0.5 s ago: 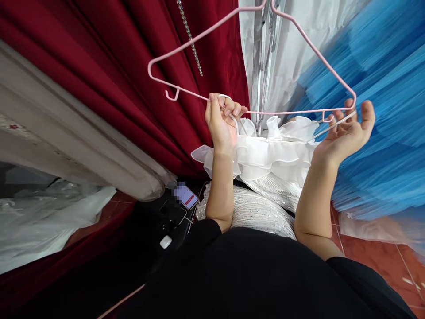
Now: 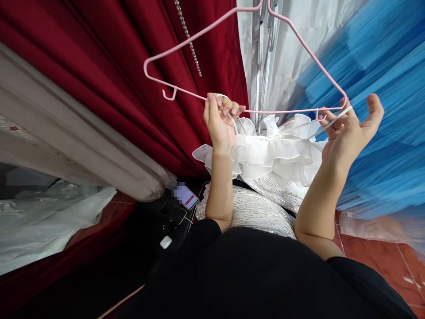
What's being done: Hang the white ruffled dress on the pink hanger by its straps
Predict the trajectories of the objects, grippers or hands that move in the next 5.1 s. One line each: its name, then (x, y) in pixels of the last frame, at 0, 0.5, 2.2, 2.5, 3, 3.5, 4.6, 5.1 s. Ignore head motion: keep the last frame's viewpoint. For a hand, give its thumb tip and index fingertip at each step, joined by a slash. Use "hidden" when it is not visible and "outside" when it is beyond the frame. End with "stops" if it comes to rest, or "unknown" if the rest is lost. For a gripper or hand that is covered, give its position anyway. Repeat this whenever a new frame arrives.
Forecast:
pink hanger: (257, 112) (258, 111) (262, 107) (266, 103) (272, 102) (279, 101) (264, 109) (262, 108)
left hand: (210, 91)/(222, 106) (214, 90)/(223, 106) (217, 91)/(228, 104) (223, 91)/(233, 103) (228, 94)/(239, 102) (231, 97)/(245, 101) (184, 111)/(181, 99) (184, 105)/(187, 109)
right hand: (339, 120)/(369, 98) (334, 120)/(359, 103) (330, 115)/(341, 100) (341, 114)/(360, 94) (339, 115)/(349, 100) (290, 112)/(285, 98) (273, 106)/(278, 111) (270, 105)/(276, 110)

